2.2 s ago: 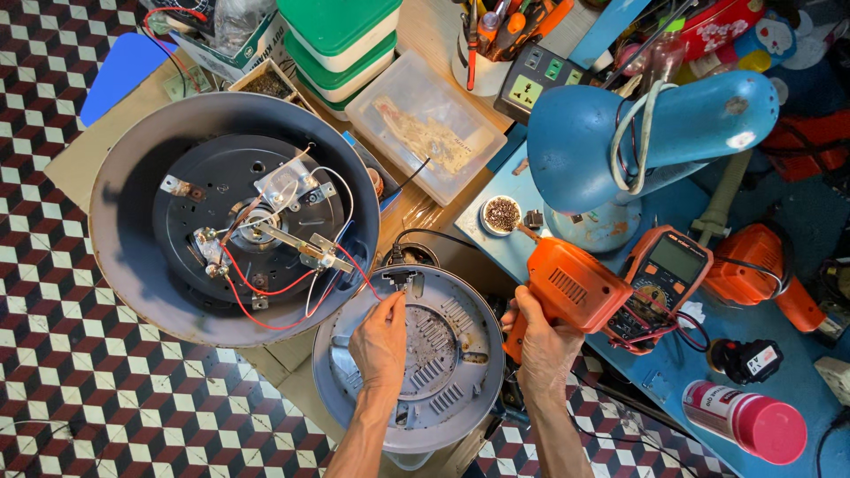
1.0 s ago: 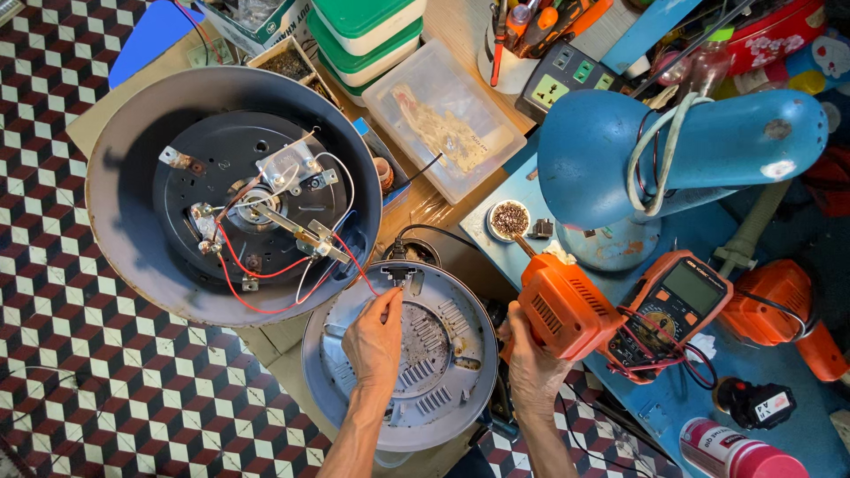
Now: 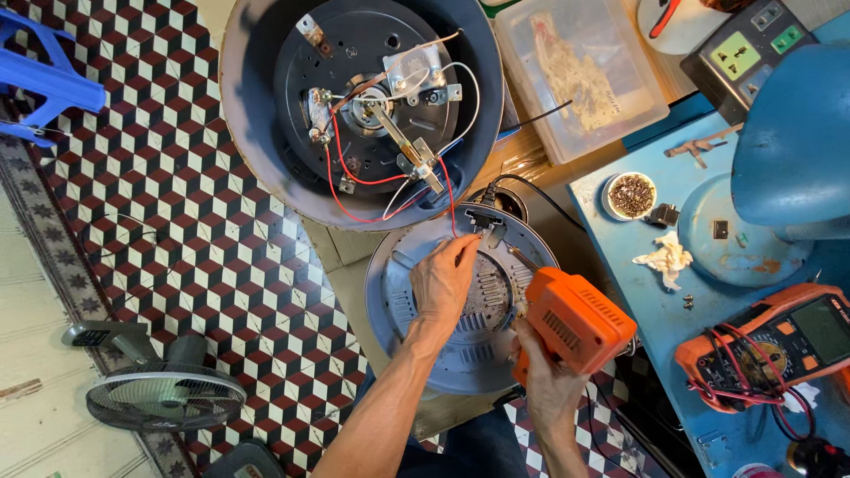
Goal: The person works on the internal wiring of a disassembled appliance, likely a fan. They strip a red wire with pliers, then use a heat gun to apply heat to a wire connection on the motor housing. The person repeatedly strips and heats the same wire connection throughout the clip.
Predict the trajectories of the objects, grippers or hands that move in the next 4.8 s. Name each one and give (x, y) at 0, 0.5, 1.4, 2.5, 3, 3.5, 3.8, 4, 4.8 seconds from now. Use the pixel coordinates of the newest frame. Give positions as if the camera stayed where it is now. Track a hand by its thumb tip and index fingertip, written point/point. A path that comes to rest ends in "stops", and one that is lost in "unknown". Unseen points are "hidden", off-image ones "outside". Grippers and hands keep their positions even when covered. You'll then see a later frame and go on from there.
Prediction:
orange soldering gun: (575, 321) (576, 317) (592, 321) (558, 303) stops
right hand: (523, 325)/(539, 313) (522, 322)/(531, 312) (535, 326)/(543, 315) (511, 310)/(519, 303) stops

